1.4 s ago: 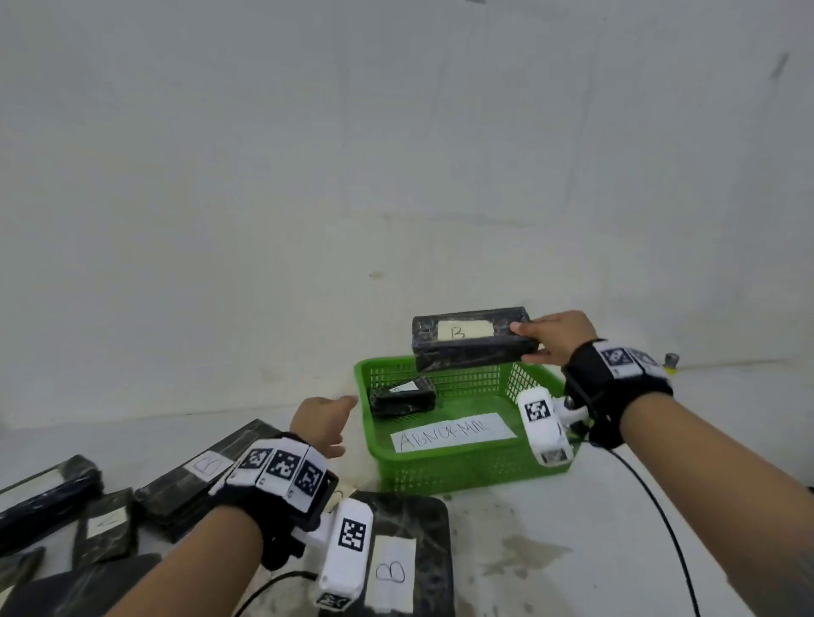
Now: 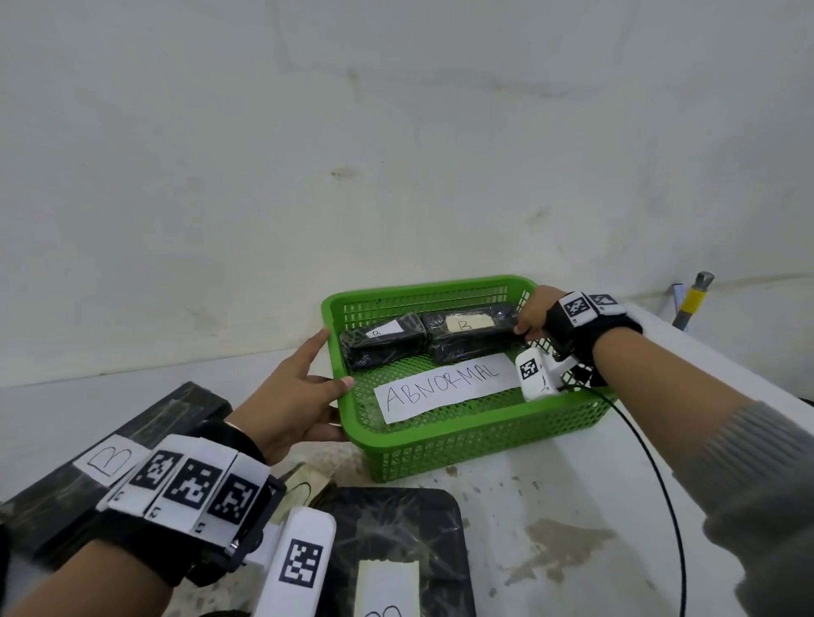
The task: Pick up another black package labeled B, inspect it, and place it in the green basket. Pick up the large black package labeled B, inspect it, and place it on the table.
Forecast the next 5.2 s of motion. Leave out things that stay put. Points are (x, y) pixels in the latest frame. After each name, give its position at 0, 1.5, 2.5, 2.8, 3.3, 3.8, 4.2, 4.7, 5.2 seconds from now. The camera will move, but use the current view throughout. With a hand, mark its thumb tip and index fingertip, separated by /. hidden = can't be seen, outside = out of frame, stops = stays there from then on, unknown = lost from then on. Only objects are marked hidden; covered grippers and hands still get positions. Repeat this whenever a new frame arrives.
large rounded black package labeled B: (392, 588) (392, 588) (254, 555) (199, 552) (247, 546) (253, 570) (261, 591) outside (268, 615)
left hand: (351, 378)/(335, 324) (277, 419)/(279, 429) outside outside outside/(58, 565) outside/(126, 586) outside/(140, 601) outside outside
right hand: (512, 331)/(522, 331) (478, 441)/(479, 455) outside outside/(341, 533) outside/(333, 511) outside/(341, 500) outside/(317, 526) outside/(314, 546) outside/(311, 551)

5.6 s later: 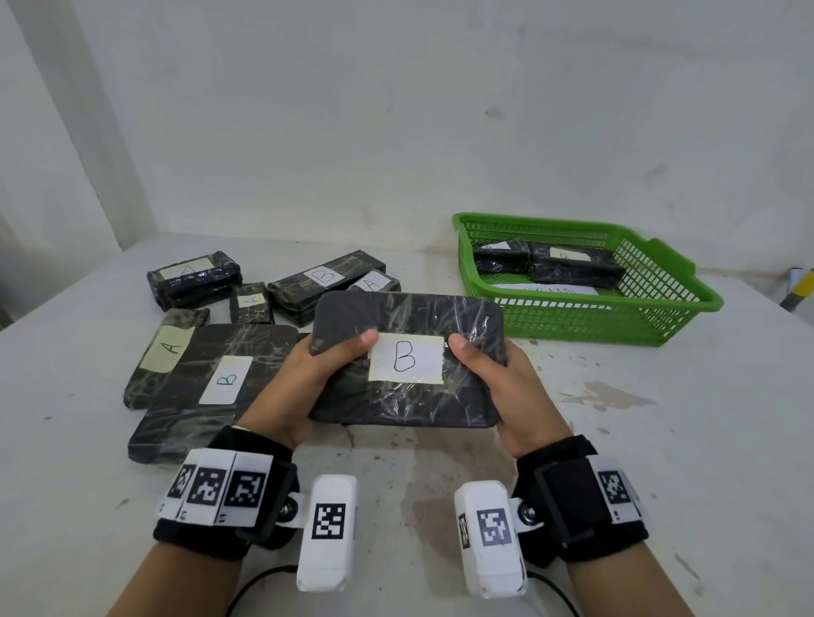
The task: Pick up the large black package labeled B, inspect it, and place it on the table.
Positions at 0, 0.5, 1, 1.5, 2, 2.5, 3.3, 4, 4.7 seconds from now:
large rounded black package labeled B: (407, 359) (397, 350) (398, 348) (401, 347) (406, 336) (431, 333) (416, 319) (408, 332) (416, 356)
left hand: (384, 341)/(374, 334) (348, 305)/(367, 323) (332, 294)/(352, 316) (353, 319)/(361, 316) (343, 310)/(357, 295) (347, 296)/(376, 296) (355, 321)/(358, 280) (358, 329)/(362, 303) (375, 347)/(366, 316)
right hand: (453, 343)/(446, 326) (437, 366)/(444, 327) (438, 374)/(441, 325) (454, 329)/(445, 314) (469, 326)/(452, 307) (519, 302)/(473, 310) (470, 335)/(473, 299) (485, 323)/(465, 307) (465, 337)/(467, 330)

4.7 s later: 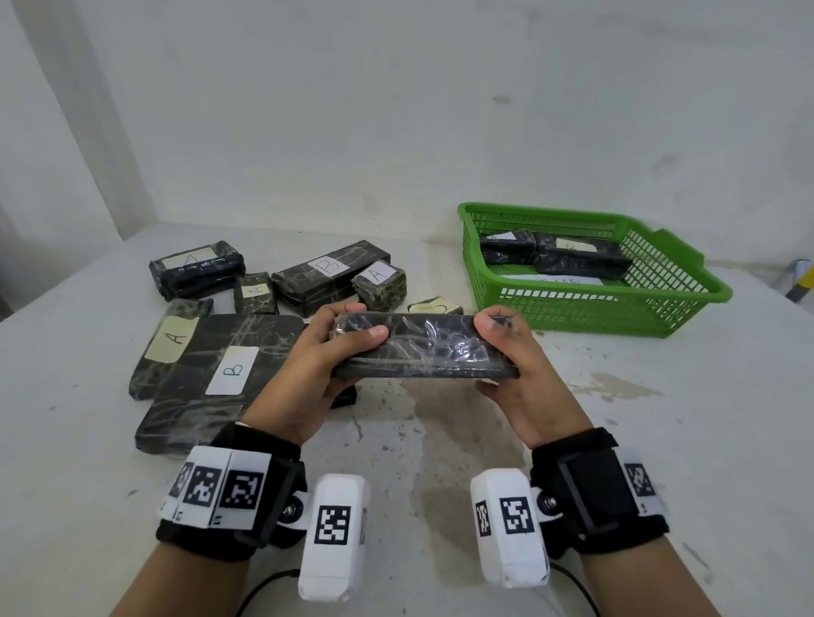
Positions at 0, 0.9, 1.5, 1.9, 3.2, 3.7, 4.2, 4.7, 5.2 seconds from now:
large rounded black package labeled B: (425, 346) (418, 336) (414, 341) (414, 338) (419, 303) (421, 347) (418, 352) (427, 354) (417, 353)
left hand: (385, 336)/(374, 306) (388, 338)/(370, 289) (392, 321)/(368, 289) (382, 312)/(363, 288) (360, 307)/(364, 295) (368, 313)/(375, 318) (363, 304)/(382, 311) (398, 336)/(381, 313) (386, 326)/(378, 308)
right hand: (476, 327)/(477, 321) (455, 344)/(466, 302) (437, 350)/(463, 311) (447, 330)/(465, 307) (478, 311)/(474, 290) (491, 300)/(465, 300) (498, 298)/(460, 307) (471, 308)/(471, 312) (438, 349)/(465, 311)

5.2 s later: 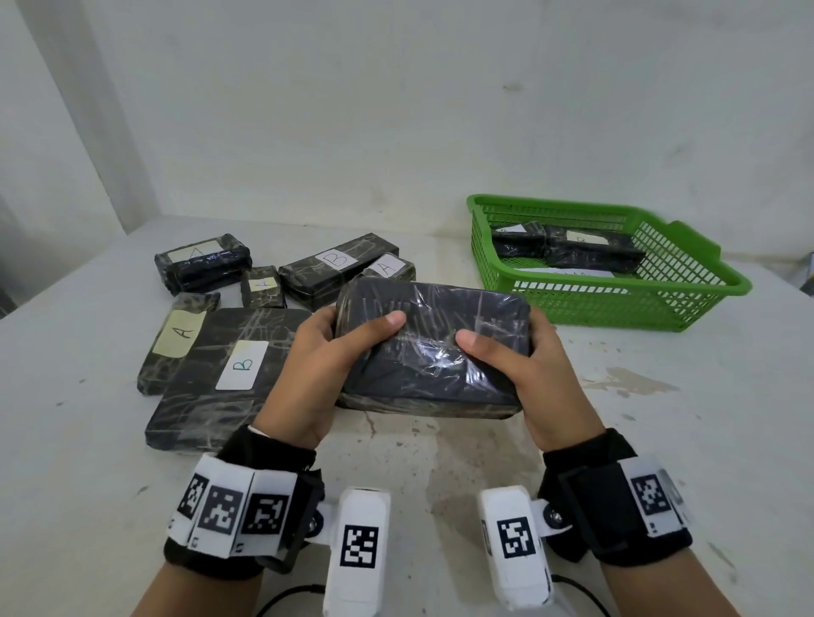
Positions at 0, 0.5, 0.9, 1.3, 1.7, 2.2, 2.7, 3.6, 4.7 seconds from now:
large rounded black package labeled B: (432, 347) (432, 318) (437, 320) (439, 321) (431, 324) (417, 334) (417, 298) (426, 322) (423, 324)
left hand: (403, 319)/(391, 301) (391, 314)/(379, 283) (399, 332)/(378, 283) (426, 346)/(377, 280) (386, 300)/(371, 286) (371, 290)/(366, 289) (338, 257)/(351, 256) (387, 295)/(356, 261) (415, 314)/(353, 275)
right hand: (455, 343)/(480, 304) (466, 335)/(484, 286) (452, 336)/(490, 282) (490, 314)/(509, 276) (487, 320)/(499, 277) (482, 320)/(477, 288) (470, 332)/(500, 262) (504, 303)/(493, 307) (447, 321)/(490, 287)

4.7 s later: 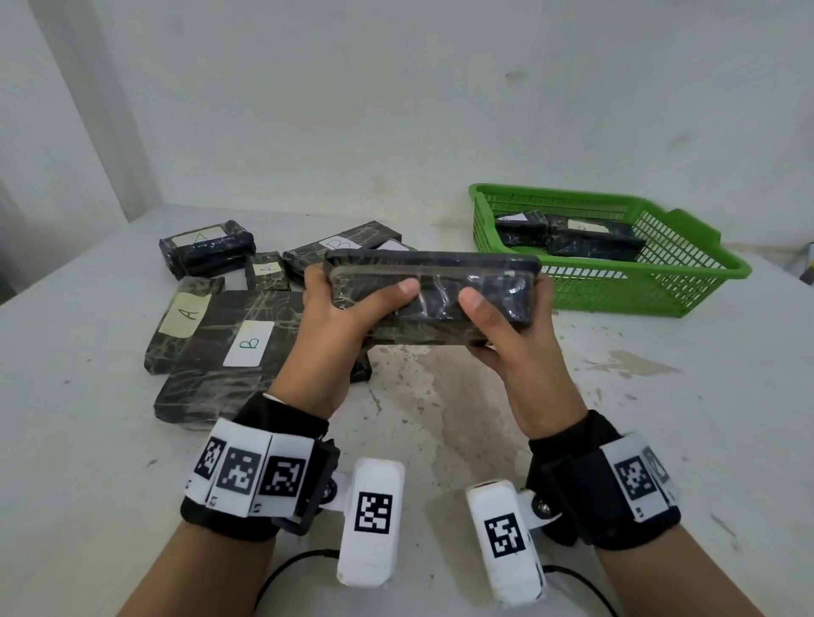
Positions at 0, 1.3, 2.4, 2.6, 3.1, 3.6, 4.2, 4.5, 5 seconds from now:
large rounded black package labeled B: (430, 298) (440, 291) (470, 285) (455, 285) (445, 294) (448, 296) (446, 306) (441, 301) (448, 290)
left hand: (423, 286)/(360, 249) (354, 236)/(386, 249) (376, 240)/(382, 243) (431, 294)/(410, 219) (423, 289)/(416, 275) (426, 282)/(414, 276) (432, 292)/(419, 279) (424, 293)/(407, 273) (431, 333)/(410, 243)
right hand: (454, 292)/(495, 263) (506, 300)/(518, 257) (544, 277)/(532, 248) (521, 264)/(498, 241) (494, 278)/(487, 262) (485, 283)/(494, 265) (477, 299)/(486, 284) (463, 308)/(479, 279) (472, 304)/(488, 261)

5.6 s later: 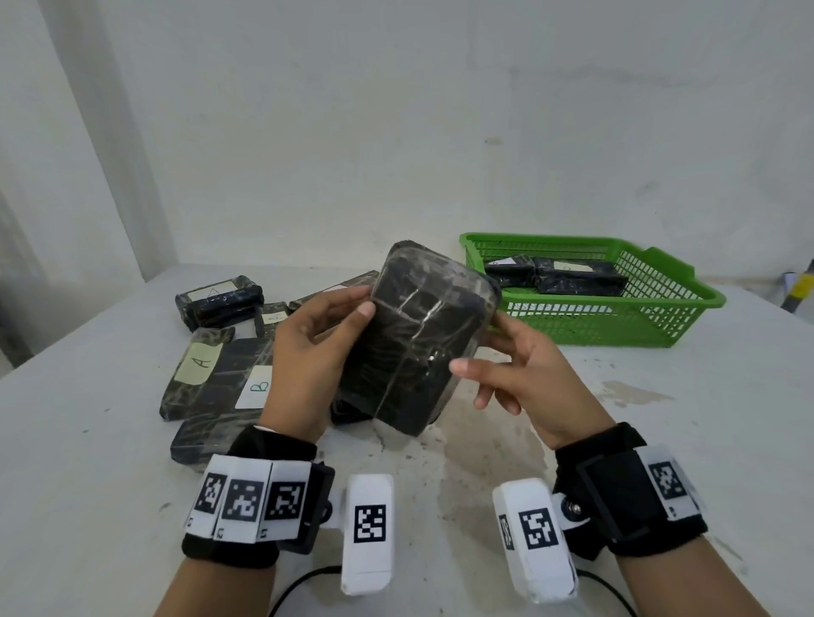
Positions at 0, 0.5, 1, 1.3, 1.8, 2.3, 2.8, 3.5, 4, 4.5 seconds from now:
large rounded black package labeled B: (417, 337) (450, 329) (437, 322) (438, 324) (438, 333) (442, 339) (443, 343) (440, 337) (426, 304) (441, 301)
left hand: (372, 307)/(371, 289) (429, 362)/(416, 281) (409, 331)/(409, 289) (411, 327)/(411, 293) (400, 318)/(408, 295) (413, 330)/(412, 299) (420, 343)/(417, 303) (411, 332)/(412, 298) (348, 293)/(378, 294) (360, 319)/(401, 323)
right hand: (457, 365)/(459, 308) (516, 301)/(508, 296) (465, 337)/(463, 299) (471, 323)/(466, 298) (491, 316)/(467, 305) (488, 313)/(465, 306) (463, 328)/(463, 314) (442, 357)/(461, 310) (476, 338)/(505, 285) (506, 311)/(509, 291)

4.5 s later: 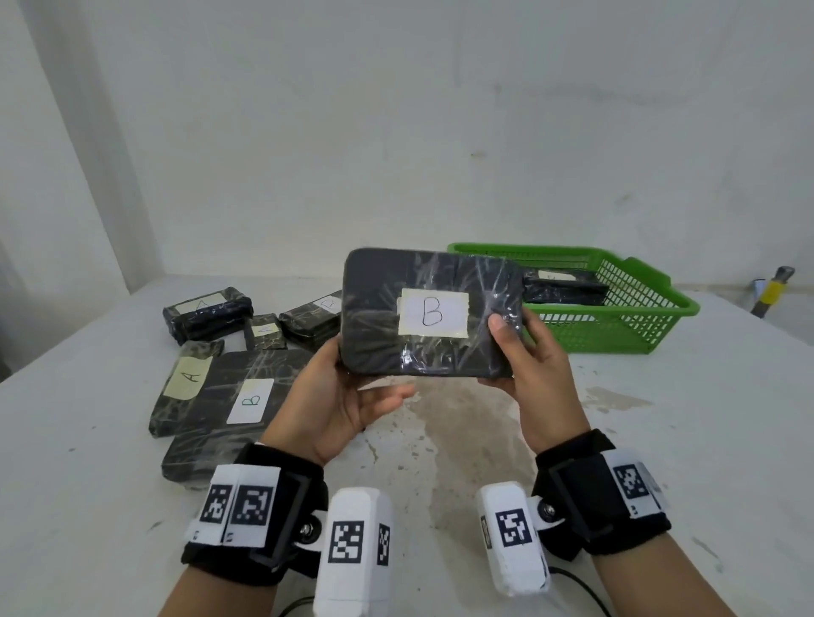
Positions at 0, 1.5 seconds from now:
large rounded black package labeled B: (431, 313) (563, 367)
left hand: (352, 331)/(393, 335) (407, 331)/(416, 329)
right hand: (494, 322)/(496, 302) (602, 320)/(621, 318)

